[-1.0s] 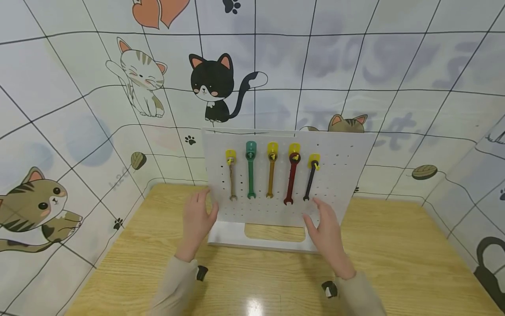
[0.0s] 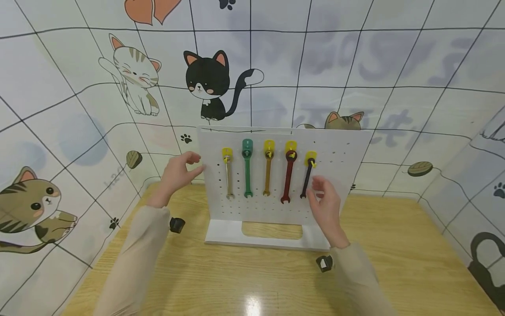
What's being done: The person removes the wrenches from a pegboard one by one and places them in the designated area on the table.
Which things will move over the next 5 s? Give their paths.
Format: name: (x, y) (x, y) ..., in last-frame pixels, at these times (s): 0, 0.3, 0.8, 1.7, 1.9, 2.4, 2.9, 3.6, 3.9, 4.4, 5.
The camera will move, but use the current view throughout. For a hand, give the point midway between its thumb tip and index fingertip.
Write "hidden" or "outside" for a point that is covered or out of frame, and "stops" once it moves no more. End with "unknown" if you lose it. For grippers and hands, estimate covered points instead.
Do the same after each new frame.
purple wrench: (307, 178) (307, 178) (307, 178) (305, 183) (305, 184) (307, 192) (311, 193) (316, 198) (319, 209) (327, 229) (334, 259)
right hand: (315, 184) (314, 178) (311, 178) (309, 181) (309, 185) (310, 191) (314, 190) (317, 194) (321, 205) (328, 225) (334, 253)

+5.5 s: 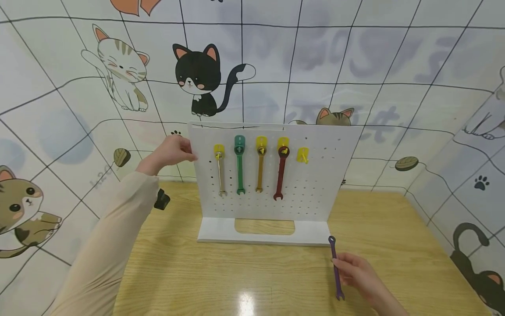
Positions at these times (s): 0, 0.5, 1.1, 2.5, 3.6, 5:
purple wrench: (336, 268) (350, 275) (354, 281) (351, 284) (280, 173) (280, 173)
right hand: (334, 261) (348, 268) (354, 276) (356, 275) (331, 243) (297, 195)

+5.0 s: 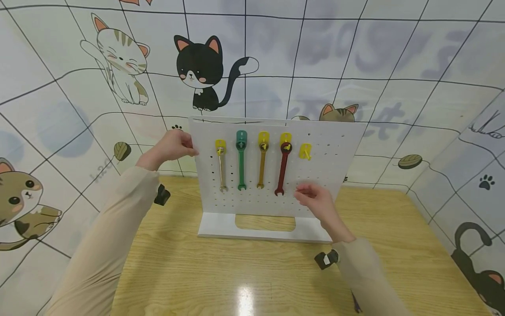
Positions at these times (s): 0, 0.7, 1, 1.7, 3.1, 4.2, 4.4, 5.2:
purple wrench: (282, 169) (282, 169) (281, 170) (281, 174) (285, 187) (288, 204) (288, 211) (300, 232)
right hand: (299, 192) (286, 175) (285, 176) (284, 181) (287, 190) (289, 207) (289, 214) (302, 235)

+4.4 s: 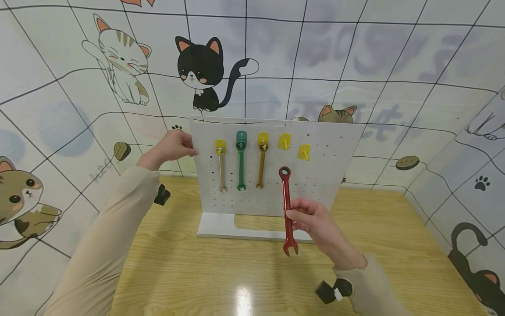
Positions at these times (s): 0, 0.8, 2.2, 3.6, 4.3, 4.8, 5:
purple wrench: (287, 211) (299, 232) (357, 271) hidden hidden hidden hidden
right hand: (289, 213) (301, 234) (358, 270) (364, 279) (364, 279) (357, 259) (352, 252)

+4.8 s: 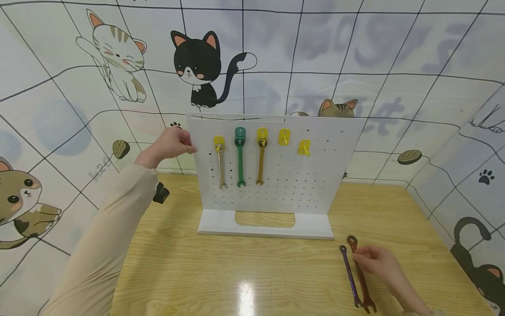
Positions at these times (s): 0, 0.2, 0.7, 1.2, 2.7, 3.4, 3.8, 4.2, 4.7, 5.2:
right hand: (358, 256) (354, 248) (337, 232) (320, 221) (282, 180) (269, 161) (264, 160) (262, 172) (261, 178) (263, 179)

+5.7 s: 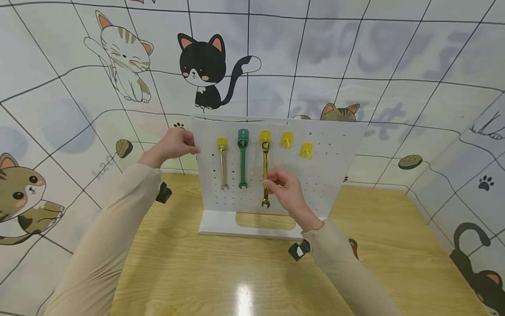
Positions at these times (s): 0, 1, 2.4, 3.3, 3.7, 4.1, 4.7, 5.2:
right hand: (267, 181) (269, 183) (275, 208) (294, 232) (307, 239) (325, 246) (348, 256) (367, 267)

